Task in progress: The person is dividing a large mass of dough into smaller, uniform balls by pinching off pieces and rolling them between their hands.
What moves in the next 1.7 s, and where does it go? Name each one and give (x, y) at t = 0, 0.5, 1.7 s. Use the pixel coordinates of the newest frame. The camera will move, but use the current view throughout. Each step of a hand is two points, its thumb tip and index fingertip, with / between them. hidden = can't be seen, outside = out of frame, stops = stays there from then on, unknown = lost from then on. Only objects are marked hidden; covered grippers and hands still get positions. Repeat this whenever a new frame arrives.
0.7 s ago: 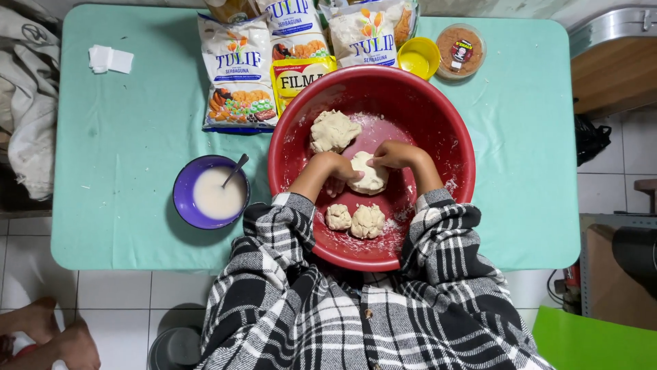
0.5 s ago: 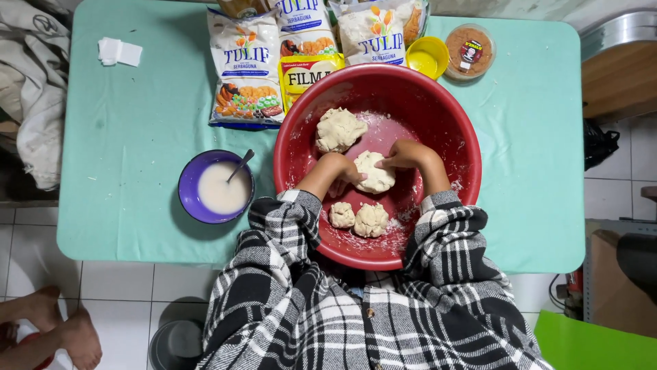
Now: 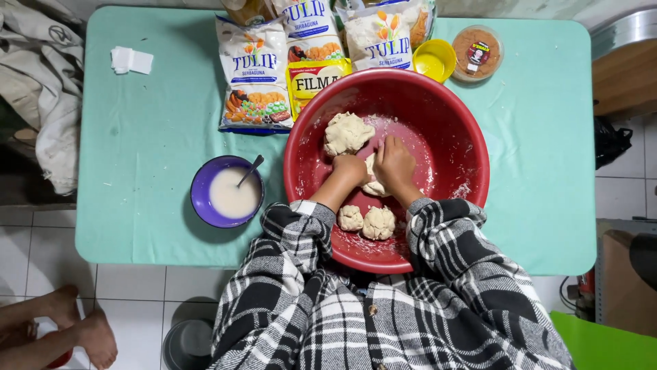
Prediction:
left hand: (372, 175)/(356, 169) (373, 179)/(359, 169) (378, 174)/(364, 158)
right hand: (377, 143)/(384, 148) (376, 136)/(383, 142) (380, 123)/(389, 128)

